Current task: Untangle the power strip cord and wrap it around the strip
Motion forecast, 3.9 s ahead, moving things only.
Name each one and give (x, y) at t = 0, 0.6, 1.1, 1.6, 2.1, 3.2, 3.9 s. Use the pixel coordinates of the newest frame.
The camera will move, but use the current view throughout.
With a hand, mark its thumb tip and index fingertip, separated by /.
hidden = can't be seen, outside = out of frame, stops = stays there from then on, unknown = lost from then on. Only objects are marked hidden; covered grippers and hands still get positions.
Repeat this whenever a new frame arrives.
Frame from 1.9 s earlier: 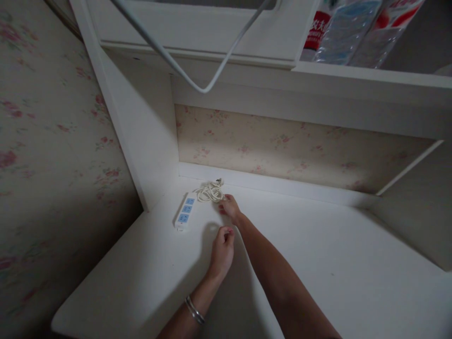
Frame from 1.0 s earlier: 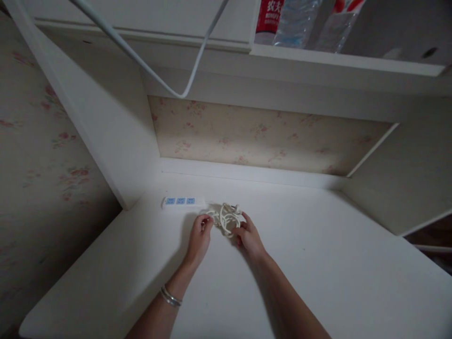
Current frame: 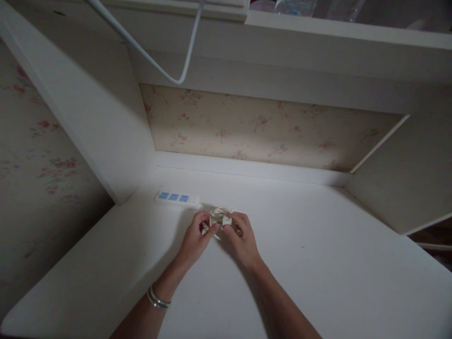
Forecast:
left hand: (216, 224)/(210, 215) (213, 223)/(215, 224) (216, 222)/(213, 214) (213, 219)/(213, 214) (212, 218)/(211, 213) (210, 217)/(208, 211) (209, 216)/(206, 205)
right hand: (226, 226)/(226, 217) (240, 214)/(233, 212) (233, 220)/(231, 212) (229, 224)/(227, 213) (229, 222)/(229, 211) (231, 219)/(226, 217) (234, 216)/(233, 212)

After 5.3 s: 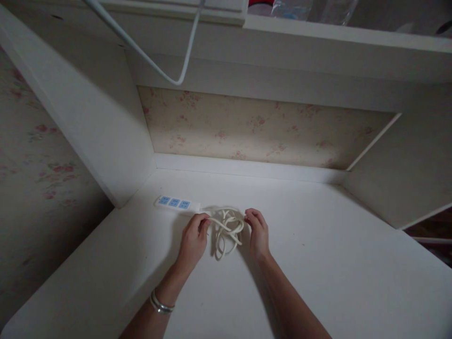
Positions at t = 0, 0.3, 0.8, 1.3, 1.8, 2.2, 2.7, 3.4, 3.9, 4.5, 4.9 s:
left hand: (208, 221)/(210, 219) (206, 219)/(207, 219) (215, 225)/(218, 226) (222, 231)/(222, 225) (219, 227)/(221, 227) (208, 220)/(212, 218) (199, 214)/(203, 219) (201, 216)/(204, 212) (200, 219)/(208, 213) (204, 225)/(213, 216) (206, 219)/(211, 216)
right hand: (249, 213)/(247, 214) (239, 224)/(238, 224) (232, 224)/(238, 212) (226, 230)/(226, 228) (224, 231)/(222, 231) (227, 227)/(222, 227) (228, 225)/(224, 224) (219, 234)/(214, 231) (224, 225)/(220, 229) (230, 221)/(224, 223) (234, 221)/(228, 223)

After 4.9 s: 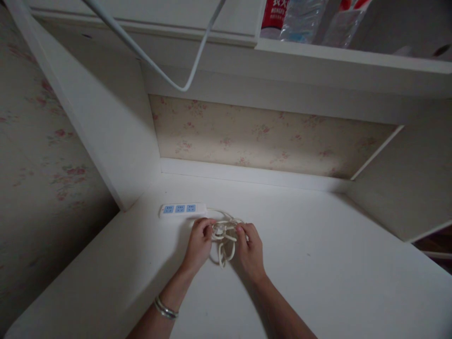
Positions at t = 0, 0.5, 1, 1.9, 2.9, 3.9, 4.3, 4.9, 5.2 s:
left hand: (212, 226)/(216, 223) (220, 228)/(221, 223) (227, 230)/(229, 230) (226, 233)/(224, 223) (229, 237)/(228, 230) (235, 248)/(235, 233) (232, 240)/(235, 234) (220, 225)/(222, 232) (219, 224)/(219, 225)
right hand: (240, 228)/(234, 230) (255, 222)/(248, 225) (271, 217)/(263, 221) (266, 216)/(262, 220) (254, 216)/(253, 210) (263, 215)/(255, 220) (260, 216)/(252, 221) (242, 227)/(238, 226) (242, 227)/(238, 226)

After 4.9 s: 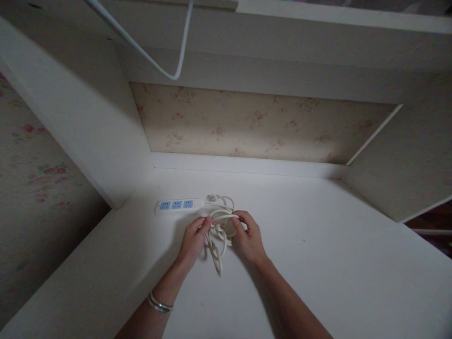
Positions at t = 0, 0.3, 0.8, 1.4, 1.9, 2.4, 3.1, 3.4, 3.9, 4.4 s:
left hand: (212, 218)/(215, 225) (211, 217)/(213, 217) (216, 219)/(217, 222) (211, 217)/(214, 221) (210, 215)/(210, 223) (220, 228)/(225, 235) (224, 231)/(222, 225) (221, 227)/(221, 222) (214, 223)/(218, 216) (214, 222)/(217, 216)
right hand: (234, 219)/(231, 217) (235, 218)/(231, 217) (241, 214)/(238, 214) (237, 218)/(240, 229) (239, 218)/(240, 228) (240, 217)/(243, 211) (239, 217)/(241, 214) (240, 217)/(243, 213) (249, 215)/(248, 214) (223, 242)/(226, 239)

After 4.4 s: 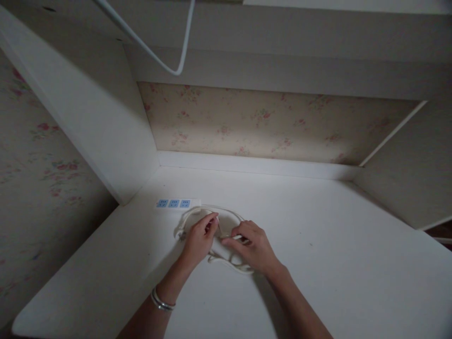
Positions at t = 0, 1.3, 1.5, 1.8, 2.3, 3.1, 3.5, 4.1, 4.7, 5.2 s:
left hand: (218, 222)/(221, 215) (216, 218)/(216, 225) (214, 218)/(213, 228) (214, 219)/(213, 227) (215, 218)/(216, 221) (213, 218)/(215, 220) (214, 219)/(216, 220) (213, 219)/(216, 219) (223, 227)/(227, 226) (239, 264)/(247, 269)
right hand: (226, 242)/(229, 239) (227, 240)/(226, 233) (233, 229)/(233, 229) (250, 217)/(245, 221) (228, 238)/(226, 228) (283, 207)/(277, 211) (290, 204)/(285, 207) unknown

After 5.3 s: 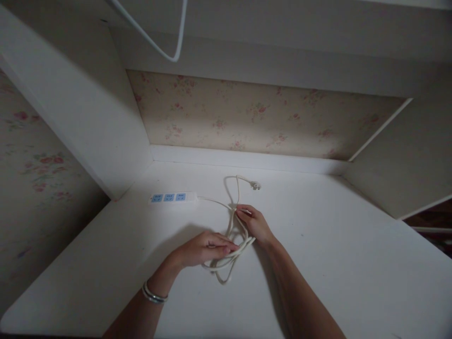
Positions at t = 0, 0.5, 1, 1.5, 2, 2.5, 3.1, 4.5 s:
left hand: (233, 252)/(240, 250) (230, 238)/(232, 234) (219, 219)/(224, 222) (223, 232)/(226, 219) (212, 217)/(216, 209) (206, 213)/(203, 206) (216, 217)/(215, 212) (216, 215)/(218, 220)
right hand: (237, 211)/(236, 208) (237, 212)/(234, 207) (256, 200)/(257, 192) (250, 203)/(251, 191) (224, 233)/(220, 220) (229, 224)/(227, 222) (228, 225)/(225, 223) (216, 242)/(211, 237)

